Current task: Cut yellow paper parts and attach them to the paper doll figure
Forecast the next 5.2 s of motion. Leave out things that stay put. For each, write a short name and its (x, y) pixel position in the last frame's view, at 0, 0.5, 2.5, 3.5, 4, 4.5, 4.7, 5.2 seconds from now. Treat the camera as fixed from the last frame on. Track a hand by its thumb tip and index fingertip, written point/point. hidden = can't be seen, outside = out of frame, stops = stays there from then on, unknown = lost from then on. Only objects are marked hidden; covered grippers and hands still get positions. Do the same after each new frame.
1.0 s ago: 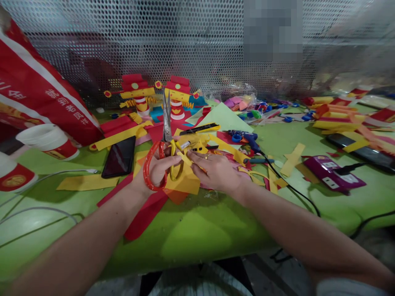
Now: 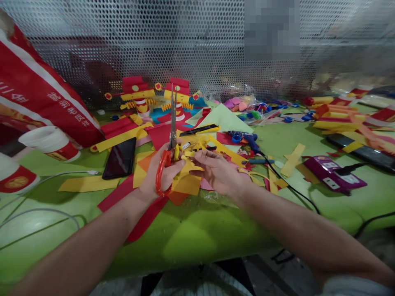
scissors with red and yellow handles: (172, 149) (176, 151) (188, 156) (188, 159) (187, 158) (187, 159) (177, 153) (150, 155)
small yellow paper piece: (193, 157) (191, 160) (203, 146) (201, 150) (202, 150) (201, 150) (203, 147) (195, 154)
left hand: (187, 161)/(185, 144) (189, 162)/(189, 146) (181, 171)/(185, 147) (180, 170)/(185, 150) (180, 170)/(188, 151) (176, 170)/(184, 150) (168, 164)/(171, 143) (149, 161)/(151, 155)
right hand: (192, 154)/(198, 157) (189, 157)/(196, 160) (204, 143)/(207, 147) (202, 146)/(205, 150) (201, 147)/(204, 149) (201, 146)/(203, 149) (199, 145)/(204, 148) (192, 159)/(196, 159)

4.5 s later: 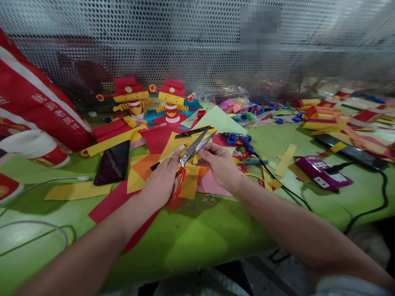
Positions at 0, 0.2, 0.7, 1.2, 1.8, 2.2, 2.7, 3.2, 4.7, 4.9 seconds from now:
scissors with red and yellow handles: (183, 162) (173, 156) (145, 158) (149, 169) stops
small yellow paper piece: (197, 154) (199, 150) (191, 157) (179, 155) (178, 131) (163, 128) (167, 128) (165, 128) (143, 120) (148, 123)
paper cup doll with red hat: (171, 100) (171, 100) (171, 100) (171, 100) (171, 100) (171, 100) (171, 100) (171, 100) hidden (173, 115)
left hand: (172, 174)/(179, 153) (164, 167)/(167, 147) (144, 165)/(146, 159) (151, 175)/(151, 168) (175, 136)/(175, 139) (164, 130)/(163, 133) (165, 129)/(165, 129) (161, 126)/(163, 129) (145, 120)/(144, 120) (148, 124)/(146, 124)
right hand: (197, 150)/(199, 152) (195, 148)/(200, 151) (188, 162)/(192, 162) (179, 161)/(180, 165) (179, 142)/(170, 129) (178, 128)/(175, 124) (169, 129)/(171, 129) (168, 128)/(169, 130) unknown

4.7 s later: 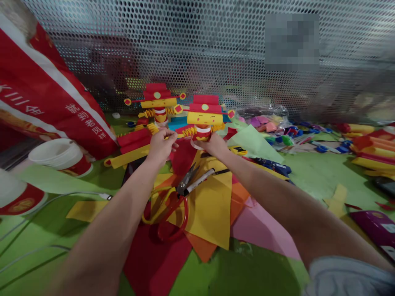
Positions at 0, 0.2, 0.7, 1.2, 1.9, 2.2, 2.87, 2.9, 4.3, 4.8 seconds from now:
small yellow paper piece: (175, 136) (178, 139) (176, 139) (177, 140) (189, 139) stops
left hand: (176, 136)/(176, 136) (178, 139)/(177, 140) (176, 140)/(176, 141) (176, 140)/(176, 141) (190, 138)/(186, 140) (191, 140)/(188, 142) (192, 138)/(189, 141) (191, 138)/(189, 141) (191, 143)/(190, 144) (187, 143)/(186, 144)

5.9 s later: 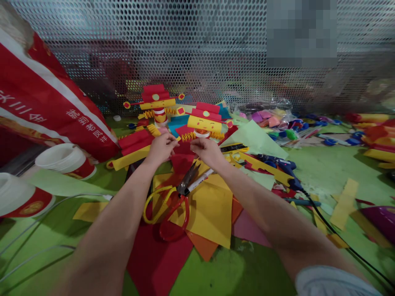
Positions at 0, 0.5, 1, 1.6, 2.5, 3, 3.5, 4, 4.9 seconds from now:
small yellow paper piece: (178, 140) (181, 141) (181, 140) (181, 139) (186, 141) stops
left hand: (177, 143)/(176, 143) (181, 143)/(180, 146) (182, 145)/(184, 147) (179, 140)/(182, 141) (185, 143)/(184, 144) (185, 144)/(184, 146) (184, 145)/(183, 147) (184, 146)/(183, 148) (184, 146)/(187, 148)
right hand: (191, 148)/(188, 146) (192, 148)/(188, 147) (189, 143)/(184, 135) (187, 138)/(182, 136) (189, 144)/(184, 139) (186, 145)/(184, 140) stops

